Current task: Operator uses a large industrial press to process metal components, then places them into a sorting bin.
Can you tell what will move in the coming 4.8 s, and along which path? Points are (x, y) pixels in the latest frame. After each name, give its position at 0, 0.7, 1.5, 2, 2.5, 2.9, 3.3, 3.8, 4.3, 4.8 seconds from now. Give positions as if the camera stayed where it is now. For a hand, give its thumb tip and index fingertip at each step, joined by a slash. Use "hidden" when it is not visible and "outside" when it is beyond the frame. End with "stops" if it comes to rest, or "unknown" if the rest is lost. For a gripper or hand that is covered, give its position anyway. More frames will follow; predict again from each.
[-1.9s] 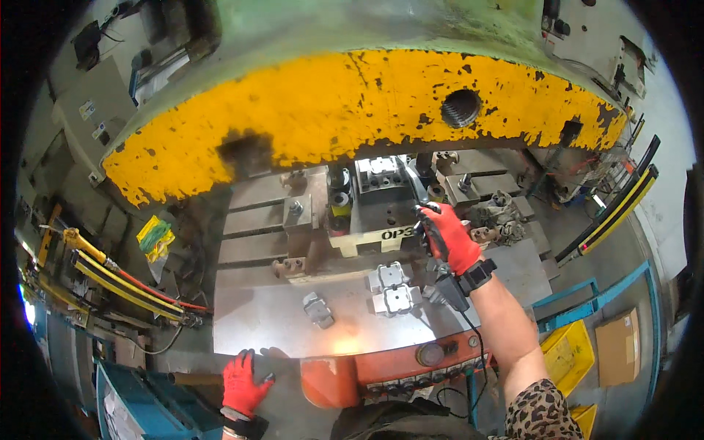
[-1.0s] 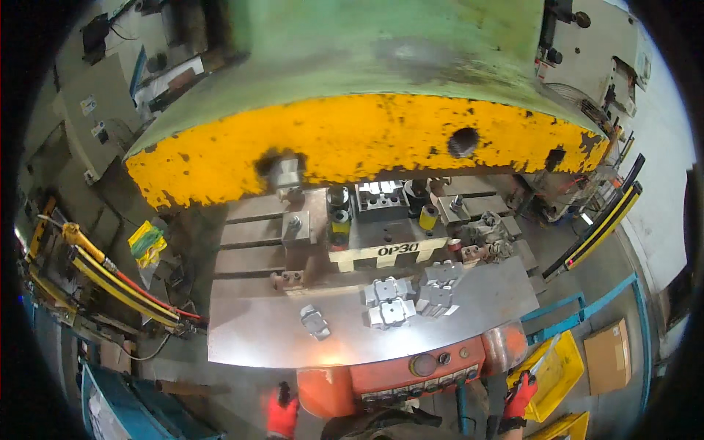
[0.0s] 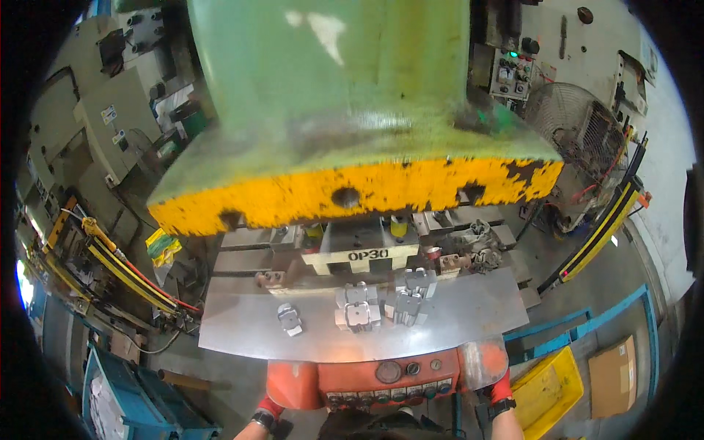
long silver pick-up tool: hidden hidden (499, 404) (519, 390) (457, 331) (412, 335) (386, 343) (388, 226) (376, 218) (484, 290)
stamped metal plate: (357, 315) (357, 315) (357, 315) (357, 315) (357, 315) (357, 315) (356, 312) (353, 194) stops
left hand: (315, 371)/(310, 355) (255, 365)/(248, 360) (381, 188)/(371, 180) (394, 188)/(372, 172) (291, 335)/(294, 293) (296, 337)/(300, 300) (295, 337)/(285, 301) (257, 365)/(245, 333) (262, 378)/(249, 351) (255, 383)/(242, 369)
right hand: (487, 360)/(485, 353) (494, 366)/(493, 359) (486, 416)/(486, 417) (489, 418)/(503, 412) (446, 378)/(456, 358) (413, 385)/(419, 365) (396, 384)/(397, 372) (387, 268)/(386, 262) (378, 236)/(377, 247) (471, 337)/(482, 323)

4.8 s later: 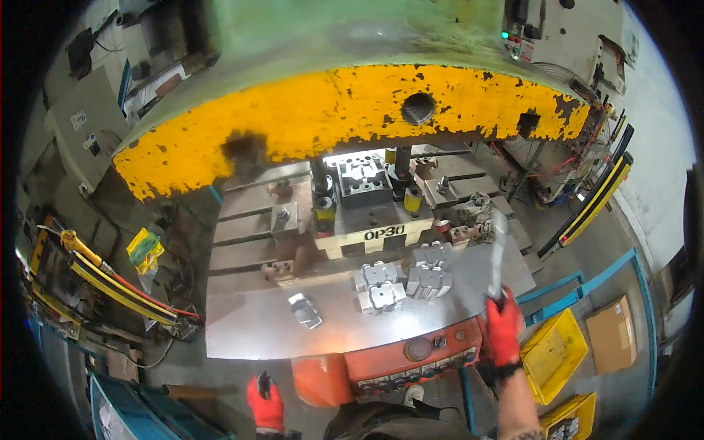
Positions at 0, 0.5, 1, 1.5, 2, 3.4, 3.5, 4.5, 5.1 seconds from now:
long silver pick-up tool: (496, 258) hidden hidden hidden (524, 344) (431, 301) (432, 301) (389, 190) (531, 333)
stamped metal plate: (383, 295) (383, 295) (383, 295) (383, 295) (383, 295) (382, 274) (383, 273) (361, 172) (360, 171)
left hand: (275, 385)/(257, 373) (344, 364)/(331, 346) (339, 360)/(327, 345) (282, 377)/(267, 373) (380, 167)/(350, 168) (315, 328)/(302, 290) (316, 329)/(304, 291) (295, 350)/(269, 320) (300, 387)/(288, 373)
right hand: (489, 305)/(497, 290) (497, 331)/(495, 322) (498, 326)/(494, 318) (498, 328)/(497, 318) (509, 362)/(516, 358) (447, 352)/(434, 343) (448, 351)/(435, 341) (392, 219)/(397, 227) (519, 350)/(521, 347)

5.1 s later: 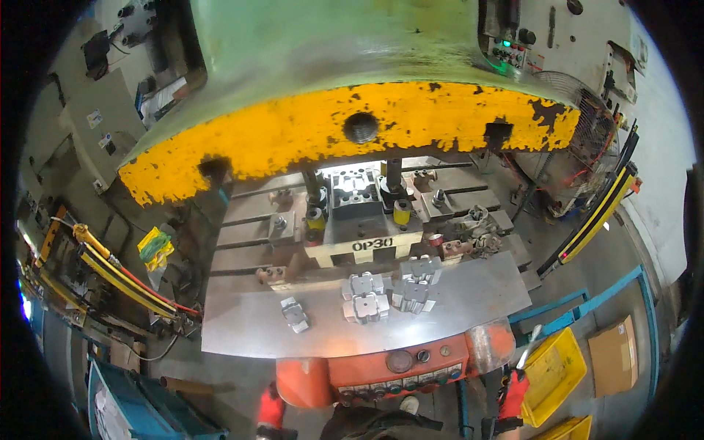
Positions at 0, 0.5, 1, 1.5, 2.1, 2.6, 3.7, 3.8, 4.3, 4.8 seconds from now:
long silver pick-up tool: (526, 352) (518, 344) (508, 335) (494, 323) (393, 338) (442, 344) (430, 306) (433, 308) (422, 253) (386, 209)
stamped metal plate: (366, 305) (366, 305) (366, 305) (366, 305) (366, 297) (416, 297) (392, 268) (396, 269) (381, 215) (355, 192)
left hand: (287, 387)/(278, 374) (310, 368)/(300, 353) (308, 376)/(299, 365) (241, 329)/(229, 313) (350, 195)/(336, 178) (380, 174)/(362, 161) (302, 328)/(303, 289) (306, 330)/(306, 291) (309, 336)/(291, 293) (303, 332)/(293, 297)
right hand: (512, 369)/(515, 366) (485, 344)/(485, 335) (491, 344)/(488, 339) (493, 363)/(489, 355) (409, 387)/(411, 369) (438, 390)/(440, 376) (440, 361)/(430, 349) (443, 361)/(432, 349) (431, 311)/(422, 298) (393, 235)/(385, 232)

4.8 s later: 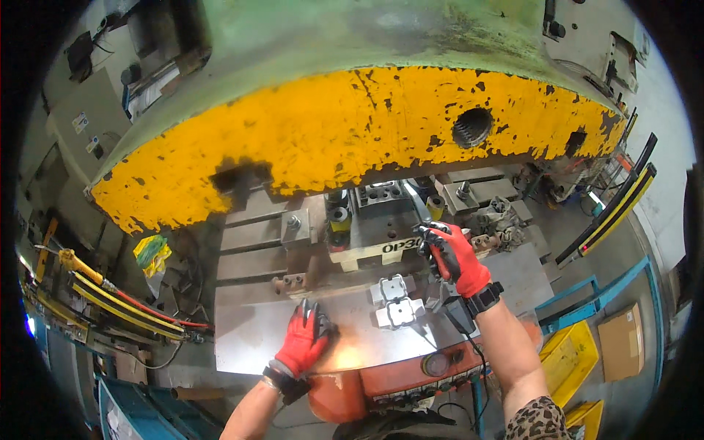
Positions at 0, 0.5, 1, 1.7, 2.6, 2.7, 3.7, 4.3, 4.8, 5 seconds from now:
long silver pick-up tool: (419, 206) (415, 204) (405, 200) hidden hidden hidden (433, 341) (471, 345) (454, 312) (457, 301)
stamped metal plate: (399, 311) (399, 311) (399, 311) (399, 311) (399, 311) (399, 311) (400, 298) (442, 301) (409, 275) (411, 260)
left hand: (327, 342)/(314, 305) (321, 342)/(305, 306) (290, 360)/(267, 332) (359, 375)/(340, 359) (340, 380)/(328, 371) (334, 387)/(324, 378) (396, 188)/(370, 169) (410, 165)/(386, 143) (329, 342)/(325, 299) (332, 341)/(329, 302)
right hand: (428, 235)/(418, 231) (424, 236)/(420, 233) (417, 236)/(427, 230) (515, 347)/(515, 337) (517, 335)/(513, 329) (521, 339)/(516, 336) (447, 392)/(449, 370) (474, 398)/(473, 381) (472, 365)/(461, 351) (470, 359)/(458, 345)

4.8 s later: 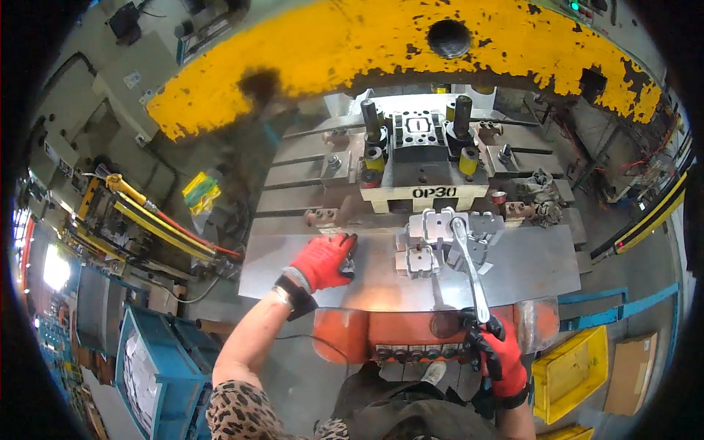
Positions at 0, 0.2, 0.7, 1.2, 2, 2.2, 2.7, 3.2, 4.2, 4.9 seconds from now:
long silver pick-up tool: (472, 269) (475, 257) (442, 145) (437, 145) (567, 326) hidden hidden hidden hidden hidden
stamped metal plate: (437, 225) (441, 211) (417, 129) (415, 131) (412, 127) (412, 127) (412, 127) hidden hidden hidden
left hand: (347, 280)/(352, 237) (351, 281)/(356, 241) (355, 289)/(352, 244) (338, 290)/(326, 248) (316, 340)/(310, 326) unknown
right hand: (477, 332)/(471, 314) (475, 323)/(467, 305) (447, 177)/(445, 191) (444, 175)/(445, 181) (546, 348)/(549, 344) (533, 345)/(534, 341) (531, 325)/(532, 312) (532, 327)/(531, 318) (530, 326)/(531, 318) (526, 334)/(520, 334)

